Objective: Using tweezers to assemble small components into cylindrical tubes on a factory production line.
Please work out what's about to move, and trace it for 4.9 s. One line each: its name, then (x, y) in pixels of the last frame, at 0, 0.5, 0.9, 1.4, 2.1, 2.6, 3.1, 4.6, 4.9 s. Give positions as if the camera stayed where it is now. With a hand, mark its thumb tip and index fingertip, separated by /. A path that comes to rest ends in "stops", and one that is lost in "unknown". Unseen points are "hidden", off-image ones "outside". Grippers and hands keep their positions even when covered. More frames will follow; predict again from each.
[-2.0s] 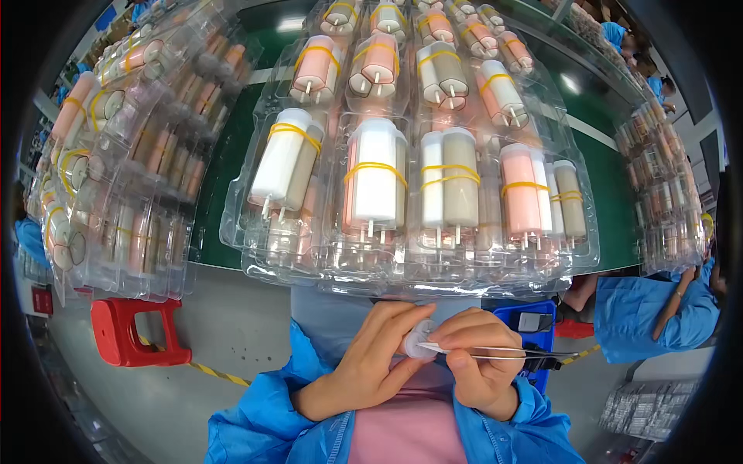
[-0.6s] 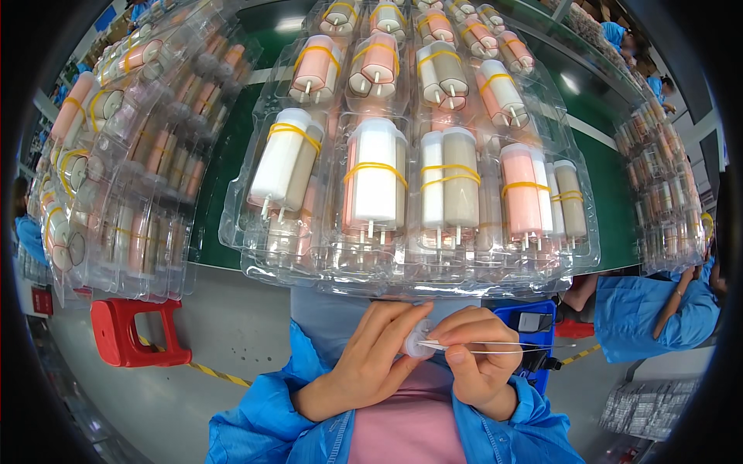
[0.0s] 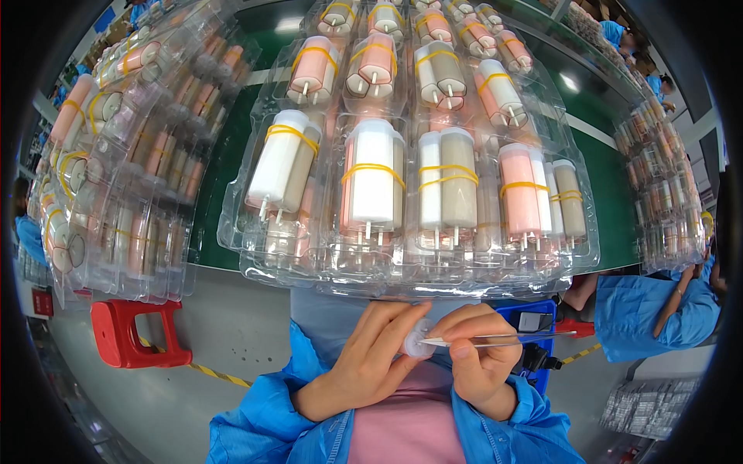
rubber-banded bundle of three tubes: (418, 340) (417, 340) (415, 338) (415, 338) (418, 341) (413, 339) (412, 351) stops
left hand: (423, 356)/(427, 304) (423, 355)/(426, 307) (415, 348)/(424, 301) (422, 355)/(425, 304) (411, 348)/(425, 305) (414, 349)/(419, 308) (425, 360)/(417, 326) (423, 359)/(426, 326) (426, 359)/(426, 326)
right hand: (445, 342)/(449, 330) (446, 341)/(448, 331) (438, 342)/(443, 331) (435, 342)/(443, 332) (428, 341)/(437, 334) (449, 342)/(448, 330) (435, 352)/(441, 335) stops

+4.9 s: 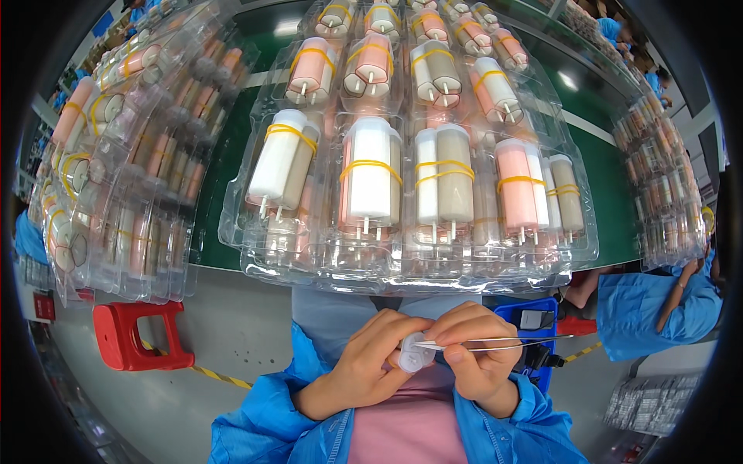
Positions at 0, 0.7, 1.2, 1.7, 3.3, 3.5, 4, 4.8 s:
metal tweezers with white tips: (492, 343) (494, 344) (493, 338) (492, 351) (505, 353) (505, 354) (503, 357) (504, 343)
left hand: (426, 357)/(426, 323) (428, 361)/(427, 324) (424, 361)/(426, 324) (409, 351)/(425, 316) (432, 381)/(434, 327) (433, 380)/(436, 327) (431, 377)/(437, 326) (428, 376)/(433, 328)
right hand: (437, 348)/(442, 335) (432, 345)/(439, 337) (435, 344)/(441, 333) (421, 346)/(430, 337) (453, 361)/(458, 341) (446, 363)/(452, 344) (437, 360)/(447, 344) (454, 347)/(456, 334)

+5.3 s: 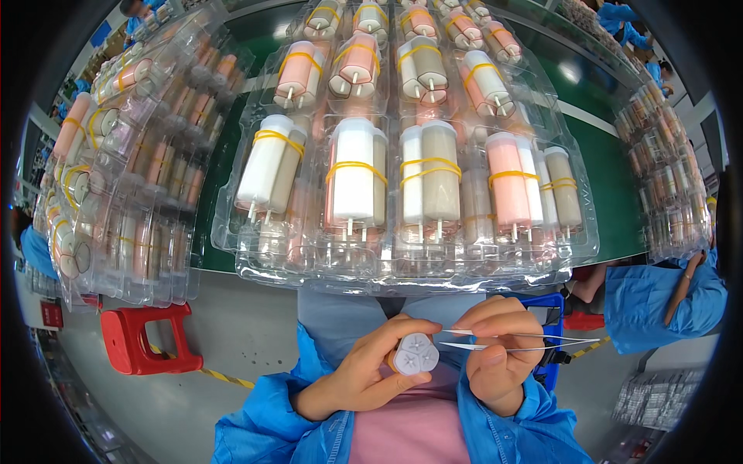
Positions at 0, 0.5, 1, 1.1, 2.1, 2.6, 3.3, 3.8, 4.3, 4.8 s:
metal tweezers with white tips: (513, 341) (502, 358) (503, 358) (503, 357) hidden hidden (526, 97) (614, 108) (579, 182) (608, 198)
rubber-banded bundle of three tubes: (414, 355) (418, 358) (422, 359) (422, 359) (412, 364) (473, 384) (530, 89) stops
rubber-banded bundle of three tubes: (322, 19) (322, 19) (322, 19) (322, 19) (322, 19) (322, 19) (322, 19) (303, 42) (260, 110) (196, 390)
left hand: (430, 379)/(434, 328) (430, 380)/(436, 328) (433, 374)/(438, 326) (432, 373)/(438, 325) (433, 382)/(437, 323) (482, 402)/(501, 321) unknown
right hand: (477, 354)/(476, 327) (442, 363)/(449, 343) (438, 360)/(445, 348) (438, 359)/(445, 347) (429, 376)/(443, 337) (453, 401)/(468, 345) (525, 106)/(543, 80) (594, 103)/(568, 110) (548, 164)/(548, 169) (605, 188)/(595, 178)

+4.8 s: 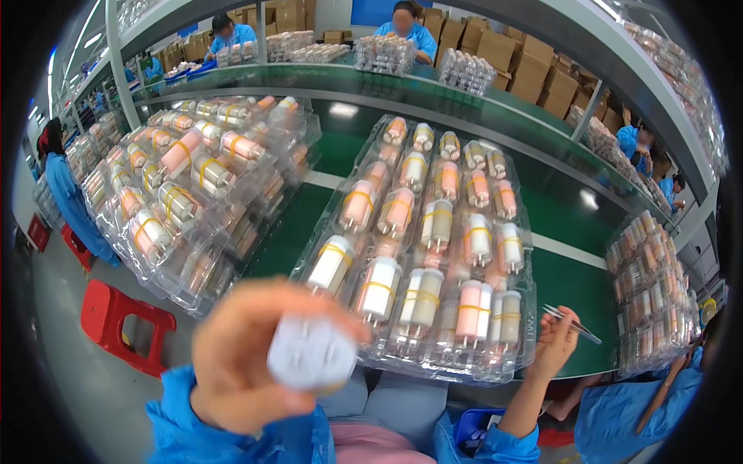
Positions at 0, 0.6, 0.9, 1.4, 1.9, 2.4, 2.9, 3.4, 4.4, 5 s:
metal tweezers with white tips: (572, 324) (463, 414) (453, 407) (449, 407) (450, 409) (451, 409) (452, 409) (450, 416) (447, 408) (445, 417)
rubber-banded bundle of three tubes: (311, 350) (382, 412) (382, 414) (383, 418) (384, 419) (382, 420) (383, 421) (383, 420) (379, 413) (388, 406)
left hand: (324, 404)/(315, 282) (390, 431)/(403, 392) (388, 434)/(404, 392) (387, 436)/(405, 393) (387, 437)/(407, 395) (386, 439)/(406, 396) (386, 439)/(405, 397) (388, 438)/(406, 397) (394, 435)/(395, 386) (391, 419)/(402, 380)
right hand: (571, 316)/(564, 308) (447, 422)/(441, 402) (418, 410)/(419, 394) (404, 411)/(409, 397) (404, 413)/(409, 399) (404, 410)/(410, 400) (407, 411)/(411, 401) (399, 412)/(405, 405) (409, 408)/(411, 397) (402, 415)/(409, 402)

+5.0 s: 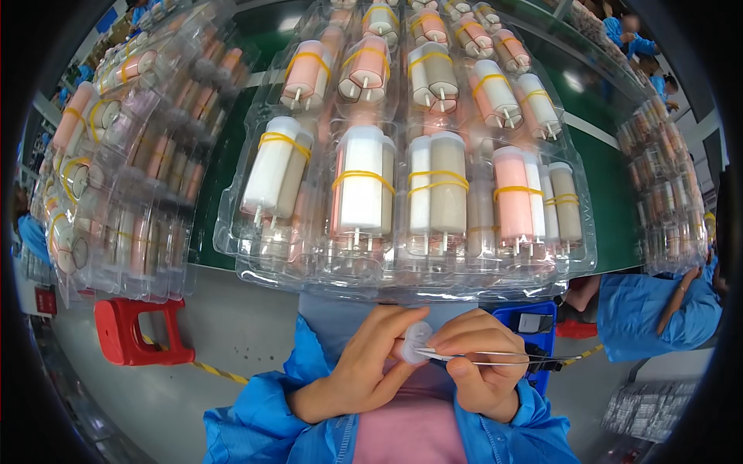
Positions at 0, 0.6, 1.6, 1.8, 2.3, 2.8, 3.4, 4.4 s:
metal tweezers with white tips: (492, 357) (491, 352) (496, 344) (499, 343) (501, 342) (496, 353) (497, 344) (497, 354)
left hand: (420, 360)/(424, 309) (421, 360)/(425, 309) (420, 362)/(427, 308) (418, 363)/(428, 311) (418, 363)/(430, 313) (417, 361)/(427, 312) (419, 361)/(428, 310) (406, 361)/(426, 324)
right hand: (436, 364)/(441, 343) (436, 354)/(440, 340) (440, 348)/(445, 334) (441, 349)/(446, 337) (442, 350)/(448, 338) (431, 354)/(440, 343) (439, 351)/(444, 337) (442, 358)/(448, 341)

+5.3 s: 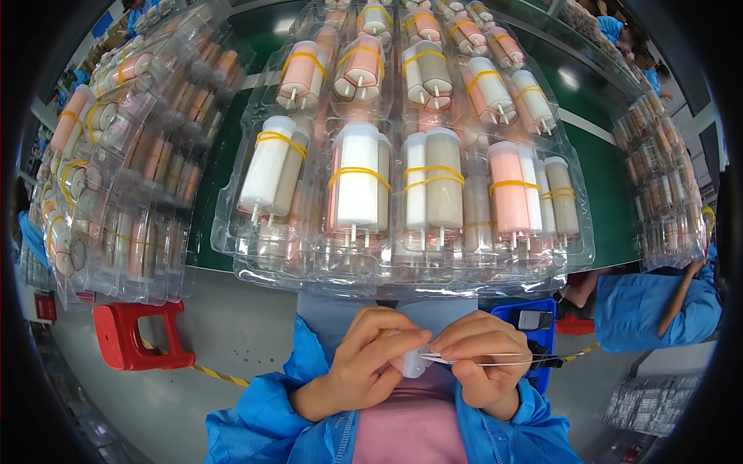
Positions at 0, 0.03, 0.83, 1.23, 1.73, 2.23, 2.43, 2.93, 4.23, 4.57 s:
metal tweezers with white tips: (497, 360) (497, 358) (494, 381) (492, 359) (493, 362) (492, 362) (491, 360) (490, 354) (493, 371) (492, 345)
left hand: (399, 357)/(427, 333) (400, 357)/(427, 333) (407, 354)/(421, 322) (398, 353)/(418, 322) (399, 353)/(419, 324) (411, 350)/(415, 318) (410, 350)/(415, 318) (401, 350)/(416, 319) (415, 368)/(421, 328) (416, 370)/(424, 329)
right hand: (441, 361)/(446, 349) (441, 361)/(446, 347) (435, 381)/(442, 362) (432, 359)/(440, 345) (435, 361)/(440, 346) (432, 357)/(440, 343) (432, 354)/(440, 340) (433, 349)/(439, 338) (423, 366)/(429, 350) (430, 354)/(434, 340)

